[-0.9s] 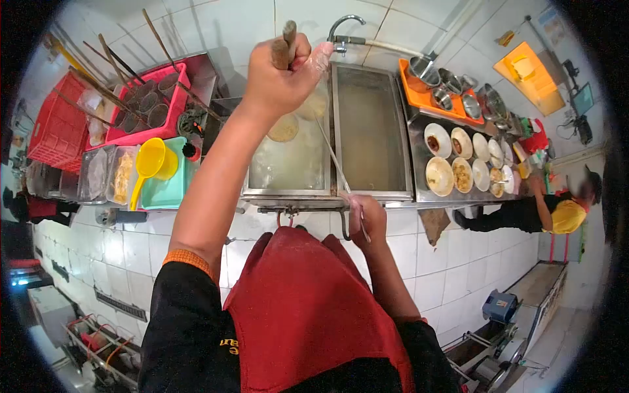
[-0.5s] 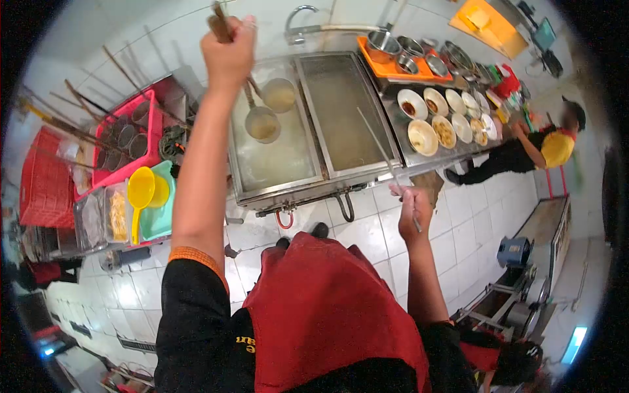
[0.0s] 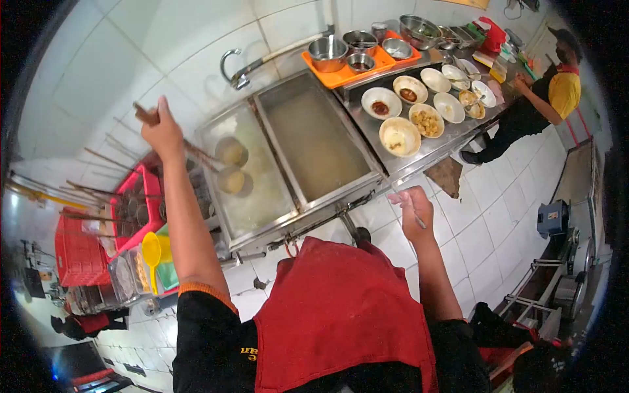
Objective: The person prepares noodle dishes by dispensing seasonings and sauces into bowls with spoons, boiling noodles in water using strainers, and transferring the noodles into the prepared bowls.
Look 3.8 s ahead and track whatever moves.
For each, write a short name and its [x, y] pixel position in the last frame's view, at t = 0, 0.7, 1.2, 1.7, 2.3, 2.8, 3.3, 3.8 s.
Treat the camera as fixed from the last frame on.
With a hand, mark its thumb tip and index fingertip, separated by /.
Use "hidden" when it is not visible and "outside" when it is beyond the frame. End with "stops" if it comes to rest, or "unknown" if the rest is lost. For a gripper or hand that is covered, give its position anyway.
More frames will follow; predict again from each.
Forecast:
wooden-handled noodle strainer: [229, 152] [339, 90] [354, 111] [354, 111] [341, 109] [297, 145] [258, 140] [232, 150]
wooden-handled noodle strainer: [231, 180] [338, 112] [348, 132] [349, 134] [338, 131] [293, 145] [251, 160] [227, 164]
long thin metal rod: [409, 204] [391, 124] [363, 134] [367, 144] [365, 146] [355, 162] [385, 185] [213, 225]
left hand: [158, 94]/[163, 115] [288, 60]/[287, 75] [340, 91]/[335, 105] [346, 88]/[339, 100] [339, 82]/[332, 96] [326, 87]/[321, 93] [303, 105]/[294, 97] [252, 146]/[258, 127]
right hand: [408, 190]/[404, 192] [409, 122]/[409, 129] [359, 131]/[361, 132] [361, 135]/[360, 135] [357, 141]/[363, 142] [344, 154]/[348, 156] [371, 165]/[372, 167] [235, 236]/[239, 232]

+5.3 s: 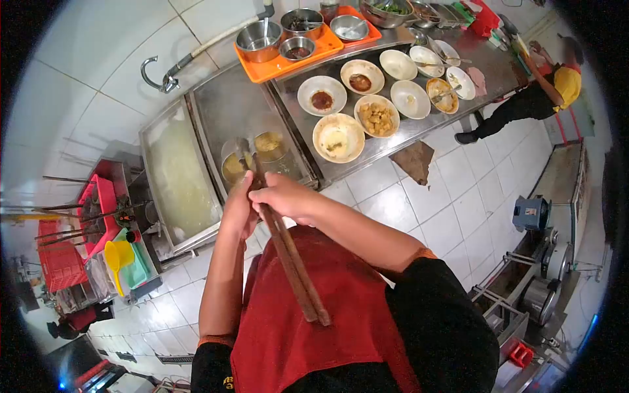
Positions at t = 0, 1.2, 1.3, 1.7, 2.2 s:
wooden-handled noodle strainer: [267, 152] [392, 49] [389, 44] [405, 49] [400, 57]
wooden-handled noodle strainer: [238, 165] [221, 150] [223, 147] [229, 141] [312, 80]
left hand: [245, 171]/[262, 178] [202, 202]/[207, 207] [208, 203]/[210, 210] [232, 211]/[225, 218] [280, 127]/[271, 134]
right hand: [253, 190]/[256, 197] [352, 71]/[344, 78] [351, 68]/[343, 76] [380, 62]/[378, 69] [421, 92]/[417, 103]

